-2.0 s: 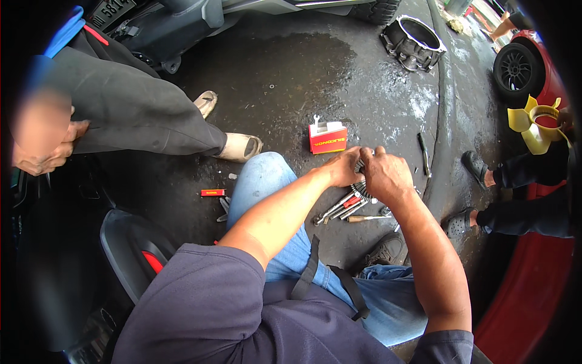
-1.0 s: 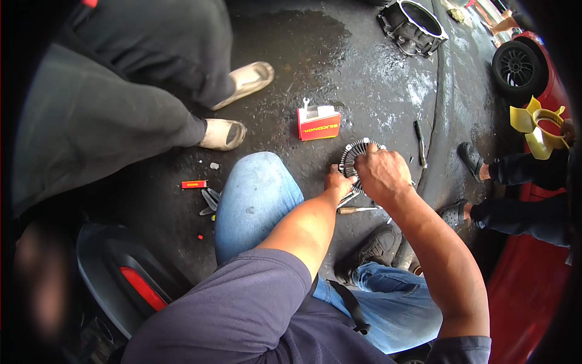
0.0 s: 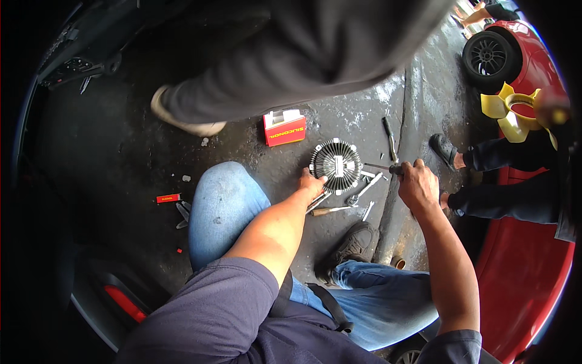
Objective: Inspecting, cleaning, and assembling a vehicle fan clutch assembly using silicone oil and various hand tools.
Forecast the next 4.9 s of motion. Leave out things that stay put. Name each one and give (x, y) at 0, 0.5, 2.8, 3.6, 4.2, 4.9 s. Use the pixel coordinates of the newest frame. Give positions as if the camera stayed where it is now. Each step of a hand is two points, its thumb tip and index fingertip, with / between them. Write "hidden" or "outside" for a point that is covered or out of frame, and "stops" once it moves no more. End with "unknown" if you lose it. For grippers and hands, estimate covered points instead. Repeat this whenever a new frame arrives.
black-handled screwdriver with metal cap: (391, 168) (392, 173) (381, 149) (378, 148) (376, 159) (384, 162)
left hand: (327, 178)/(310, 168) (329, 178)/(312, 169) (375, 163)/(380, 145) (379, 160)/(382, 144) (327, 182)/(338, 147) (329, 187)/(341, 153)
right hand: (406, 176)/(406, 171) (404, 177)/(404, 174) (394, 164)/(398, 154) (394, 170)/(393, 156) (385, 164)/(385, 156) (391, 163)/(395, 158)

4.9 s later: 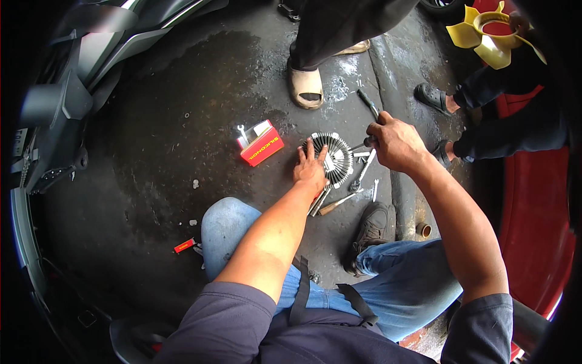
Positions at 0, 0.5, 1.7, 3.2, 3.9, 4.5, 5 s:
black-handled screwdriver with metal cap: (367, 142) (366, 141) (378, 140) (321, 123) (344, 131) (351, 179) (354, 196)
right hand: (374, 140)/(377, 133) (376, 142)/(377, 134) (389, 121)/(383, 132) (324, 107)/(319, 118) (364, 111)/(359, 124) (355, 170)/(354, 179) (352, 204)/(353, 204)

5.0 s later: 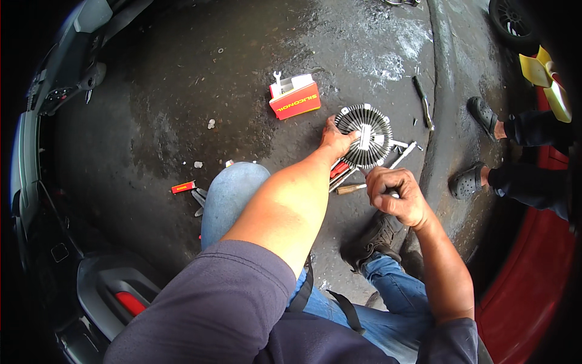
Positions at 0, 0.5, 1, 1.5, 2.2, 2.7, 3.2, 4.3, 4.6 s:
black-handled screwdriver with metal cap: (386, 188) (391, 174) (387, 176) (388, 174) (369, 135) (361, 123) (354, 113) (504, 248) (497, 216)
round finned metal fan clutch: (363, 136) (362, 137) (361, 137) (363, 136) (365, 139) (362, 138) (357, 138) (363, 126) (371, 125)
left hand: (356, 132)/(335, 117) (358, 133)/(336, 117) (358, 134)/(336, 118) (357, 133)/(336, 121) (358, 144)/(334, 138) (355, 140)/(338, 134) (359, 139)/(338, 128) (359, 123)/(329, 99) (357, 135)/(353, 101)
right hand: (381, 197)/(381, 197) (394, 182)/(390, 181) (408, 168)/(395, 168) (390, 176)/(387, 181) (388, 128)/(380, 135) (369, 113)/(364, 117) (344, 113)/(335, 107) (495, 254)/(498, 236) (489, 226)/(495, 212)

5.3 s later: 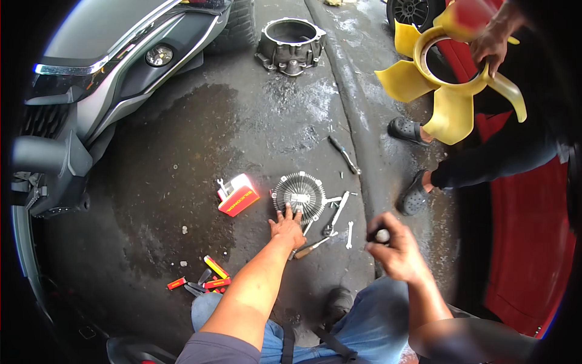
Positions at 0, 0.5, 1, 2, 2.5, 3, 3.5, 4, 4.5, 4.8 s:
black-handled screwdriver with metal cap: (379, 236) (342, 217) (223, 201) (311, 182) (325, 193) (348, 194) (339, 195) (333, 187) stops
chrome ratchet wrench: (336, 213) (336, 213) (337, 211) (360, 227) (377, 232) (387, 203) (395, 213) (356, 208) stops
left hand: (306, 239)/(300, 209) (337, 234)/(333, 208) (248, 204)/(237, 193) (325, 187)/(319, 179) (343, 197)/(336, 186) (358, 198)/(351, 190) (351, 198)/(343, 186) (358, 195)/(347, 188) (352, 184)/(341, 186) (351, 185)/(342, 184)
right hand: (375, 244)/(376, 231) (342, 222)/(346, 210) (332, 225)/(332, 215) (358, 248)/(359, 241) (393, 244)/(389, 238) (391, 235)/(389, 222) (389, 234)/(387, 225) (368, 227)/(368, 216) stops

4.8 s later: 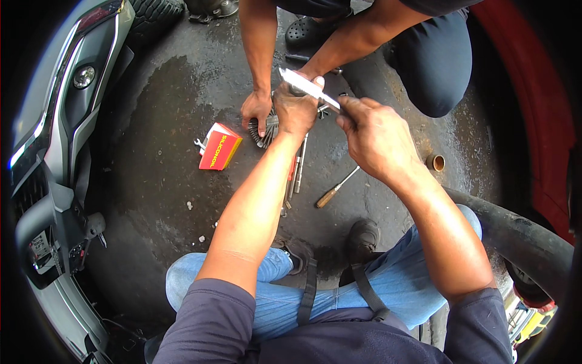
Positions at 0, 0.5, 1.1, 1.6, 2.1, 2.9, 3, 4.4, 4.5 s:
black-handled screwdriver with metal cap: (296, 89) (300, 88) (300, 89) (297, 90) (289, 94) (286, 98) stops
chrome ratchet wrench: (323, 96) (321, 91) (355, 91) (345, 169) stops
small silver wrench: (362, 144) (362, 144) (362, 144) (365, 141) (356, 138) (312, 112) (311, 112) (313, 120) (311, 118)
left hand: (322, 80)/(312, 84) (323, 79)/(314, 82) (324, 79)/(314, 84) (310, 76)/(310, 91) (304, 80)/(307, 92) (295, 85)/(303, 96) (294, 85)/(303, 96) (296, 91)/(308, 99) (288, 90)/(304, 96)
right hand: (346, 118)/(346, 105) (343, 117)/(343, 103) (361, 124)/(365, 123) (363, 158)/(369, 155) (363, 143)/(368, 137) (317, 115)/(313, 110) (317, 115)/(313, 110) (313, 123)/(319, 116) (312, 121)/(318, 114)

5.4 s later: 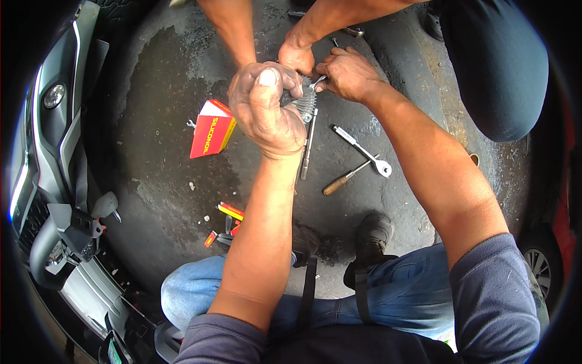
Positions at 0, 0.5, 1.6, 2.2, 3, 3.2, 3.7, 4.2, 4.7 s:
black-handled screwdriver with metal cap: (273, 88) (275, 95) (268, 98) (279, 100) (213, 117) (242, 111) (244, 109) (237, 121) (255, 132)
chrome ratchet wrench: (361, 150) (361, 150) (361, 150) (361, 150) (353, 138) (357, 140) (358, 142) (358, 140) (332, 88)
left hand: (263, 71)/(287, 84) (265, 80)/(285, 89) (258, 82)/(279, 92) (284, 86)/(299, 93) (184, 86)/(210, 101) (228, 84)/(250, 102) (234, 89)/(254, 103) (227, 103)/(250, 108) (284, 116)/(269, 121)
right hand: (321, 89)/(323, 76) (323, 93)/(327, 81) (323, 89)/(320, 78) (324, 89)/(325, 77) (358, 149)/(366, 142) (367, 158)/(370, 142) (373, 156)/(375, 146) (372, 155)/(372, 148) (380, 150)/(382, 118)

